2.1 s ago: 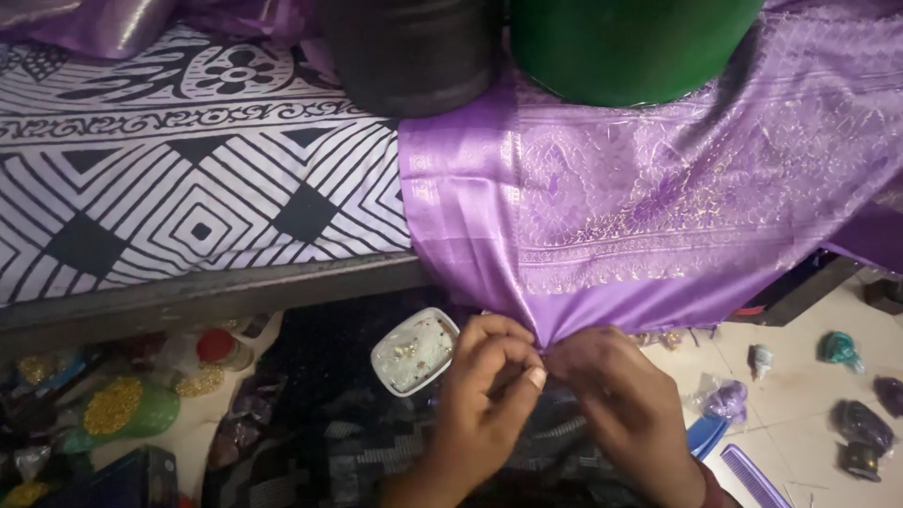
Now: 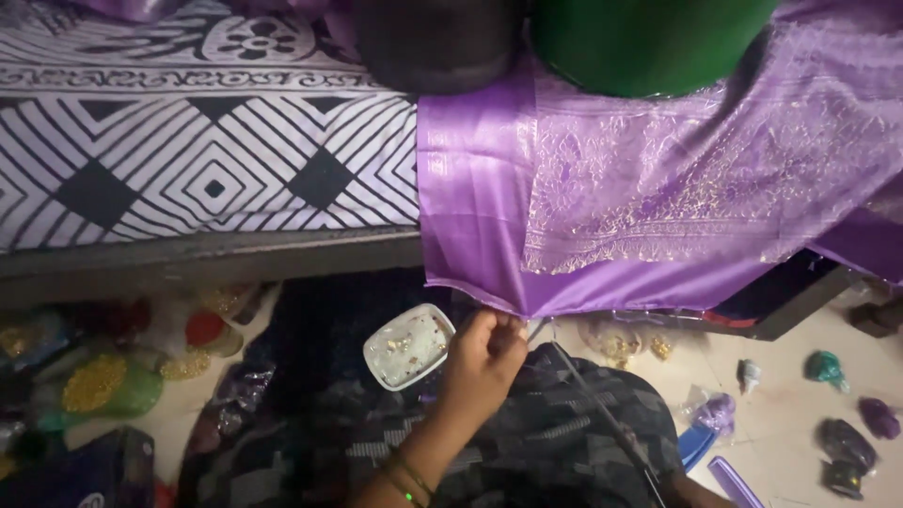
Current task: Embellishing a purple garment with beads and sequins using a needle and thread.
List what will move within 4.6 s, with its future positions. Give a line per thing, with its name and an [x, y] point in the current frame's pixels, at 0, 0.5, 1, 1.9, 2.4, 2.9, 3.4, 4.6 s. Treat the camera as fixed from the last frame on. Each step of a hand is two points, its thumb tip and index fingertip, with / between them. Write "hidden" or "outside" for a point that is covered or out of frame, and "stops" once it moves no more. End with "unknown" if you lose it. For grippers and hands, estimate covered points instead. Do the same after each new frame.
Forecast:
purple embroidered garment: [649, 190] [648, 177] [632, 177] stops
needle with purple thread: hidden hidden hidden hidden hidden [564, 405] [541, 421] [538, 427]
left hand: [524, 336]/[522, 329] [497, 341]/[493, 338] [566, 425]/[566, 424] [415, 361]/[420, 357] [417, 357]/[415, 353] [504, 389]/[511, 388] [530, 420]/[531, 410] [528, 426]/[526, 417]

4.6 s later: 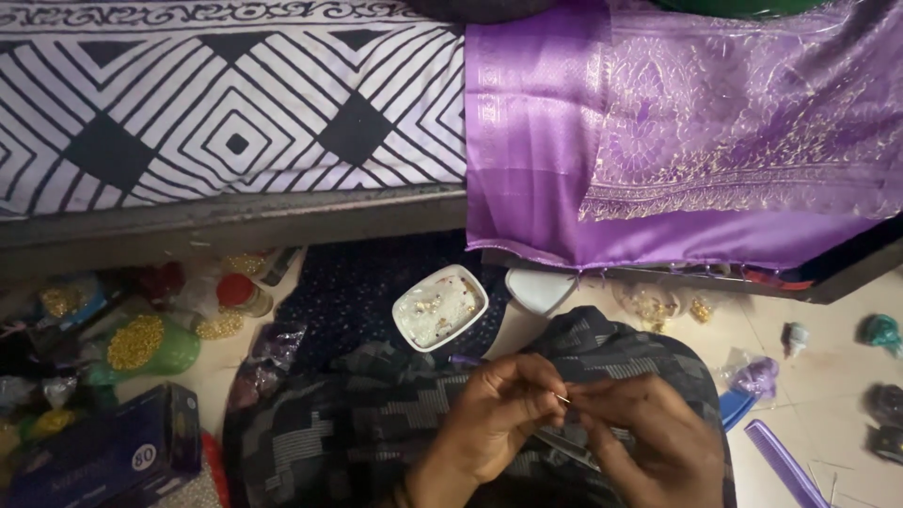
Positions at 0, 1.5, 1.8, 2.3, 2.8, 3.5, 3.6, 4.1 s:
purple embroidered garment: [684, 130] [691, 172] [698, 166] [698, 164] [687, 165] [682, 160] [678, 159] [684, 156]
needle with purple thread: [563, 399] [563, 325] [576, 317] hidden hidden hidden [577, 368] [543, 350]
left hand: [552, 398]/[550, 389] [558, 323]/[556, 322] [552, 322]/[545, 326] [535, 320]/[538, 318] [536, 306]/[541, 309] [543, 327]/[541, 321] [540, 340]/[540, 331] [532, 364]/[536, 353]
right hand: [586, 424]/[577, 404] [567, 334]/[568, 326] [581, 328]/[598, 305] [533, 423]/[530, 412] [583, 440]/[579, 430] [622, 420]/[609, 401] [608, 399]/[591, 381] [580, 358]/[564, 338]

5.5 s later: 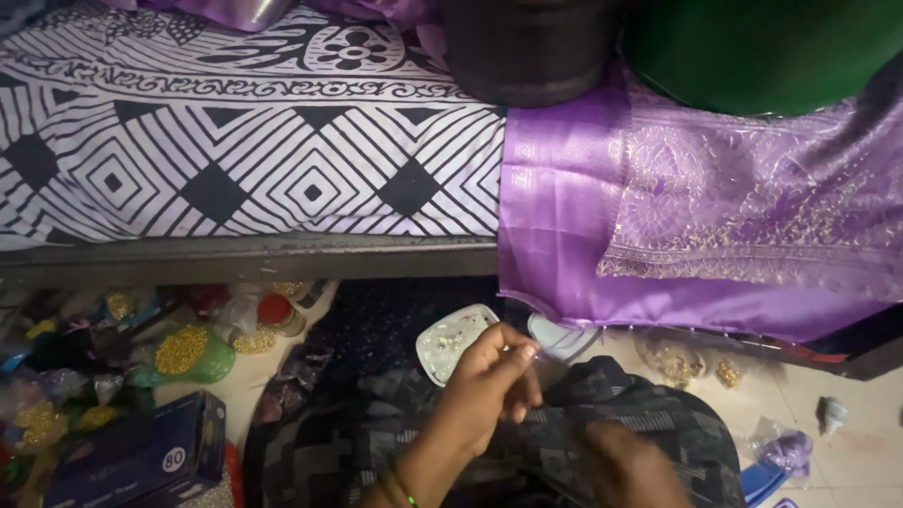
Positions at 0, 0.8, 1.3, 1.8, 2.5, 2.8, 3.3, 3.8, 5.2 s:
purple embroidered garment: [713, 209] [706, 227] [691, 219] [712, 229] [708, 224] stops
left hand: [532, 351]/[535, 353] [547, 355]/[552, 363] [559, 380]/[567, 360] [566, 377]/[558, 370] [578, 400]/[574, 391] [574, 396]/[572, 391] [571, 384]/[567, 381] [573, 408]/[589, 392] [571, 387]/[569, 382]
right hand: [597, 458]/[587, 427] [575, 371]/[568, 358] [594, 382]/[593, 363] [592, 388]/[579, 354] [601, 408]/[597, 383] [607, 401]/[604, 394] [626, 384]/[613, 381] [621, 416]/[615, 399] [607, 395]/[601, 389]

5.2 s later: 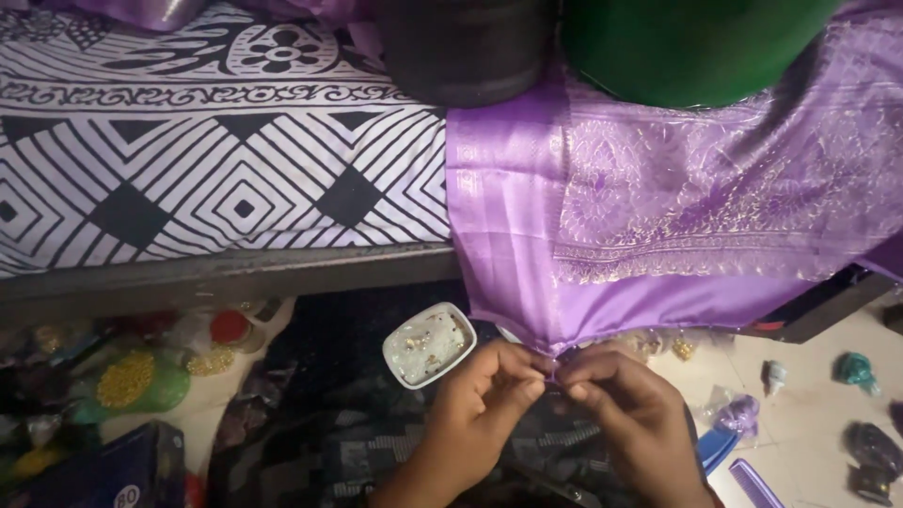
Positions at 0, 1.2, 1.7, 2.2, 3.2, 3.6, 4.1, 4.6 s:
purple embroidered garment: [666, 205] [671, 191] [669, 185] [663, 193] stops
metal scissors: [562, 490] hidden [608, 419] hidden hidden hidden hidden hidden
needle with purple thread: hidden hidden hidden hidden hidden hidden [598, 425] [561, 445]
left hand: [538, 385]/[537, 380] [526, 334]/[518, 332] [501, 360]/[495, 360] [497, 355]/[489, 355] [496, 409]/[495, 401] [443, 355]/[444, 350] [484, 350]/[482, 346] [548, 443]/[552, 434]
right hand: [575, 389]/[570, 383] outside/[615, 500] [657, 489]/[651, 450] outside/[637, 491] [757, 409]/[749, 399] [727, 433]/[719, 424] [625, 430]/[619, 416] [585, 476]/[581, 453]

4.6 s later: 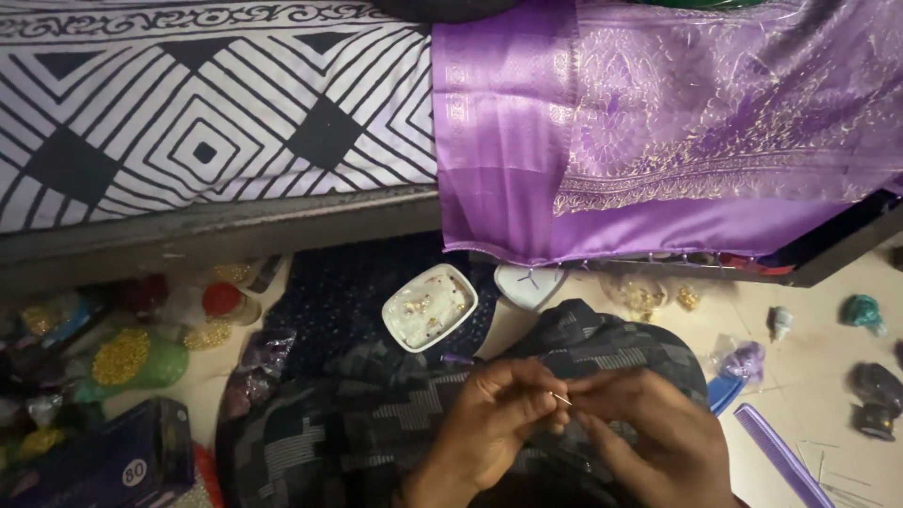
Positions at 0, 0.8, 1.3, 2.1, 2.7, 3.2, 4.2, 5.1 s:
purple embroidered garment: [660, 127] [660, 127] [685, 140] [686, 141] [684, 149] [689, 142] [670, 140] [678, 145]
needle with purple thread: [562, 399] [538, 335] [526, 302] [519, 299] [512, 294] hidden hidden [522, 328]
left hand: [549, 398]/[552, 389] [537, 349]/[540, 345] [511, 296]/[511, 308] [522, 311]/[521, 307] [497, 302]/[511, 312] [503, 309]/[511, 304] [500, 304]/[501, 301] [505, 345]/[510, 335]
right hand: [588, 426]/[582, 405] [652, 341]/[649, 334] [538, 311]/[535, 302] [536, 312]/[539, 284] [544, 324]/[524, 296] [511, 426]/[509, 419] [525, 459]/[513, 454] [554, 334]/[540, 317]

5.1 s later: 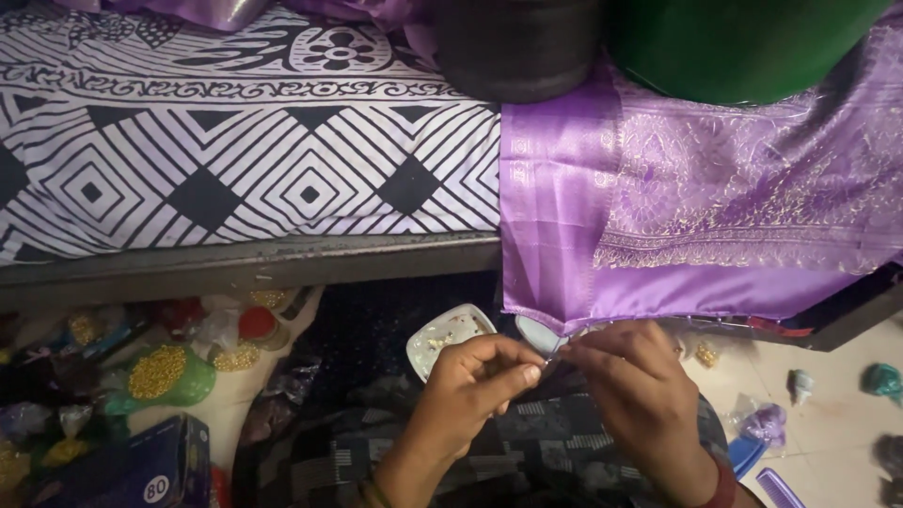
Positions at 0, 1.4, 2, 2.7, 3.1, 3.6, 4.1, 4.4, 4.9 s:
purple embroidered garment: [705, 198] [702, 199] [696, 195] [688, 202] [693, 203] [690, 206] [687, 203] [680, 195] [681, 193]
left hand: [533, 373]/[538, 364] [529, 374]/[531, 367] [519, 334]/[523, 334] [520, 349]/[526, 352] [527, 362]/[536, 343] [522, 348]/[514, 344] [542, 367]/[538, 362] [542, 372]/[537, 367] [527, 355]/[519, 357]
right hand: [583, 365]/[572, 346] [557, 386]/[545, 369] [531, 472]/[526, 470] [549, 360]/[549, 345] [573, 364]/[560, 338] [545, 354]/[532, 326] [568, 374]/[561, 350] [565, 378]/[559, 363] [585, 355]/[573, 353]

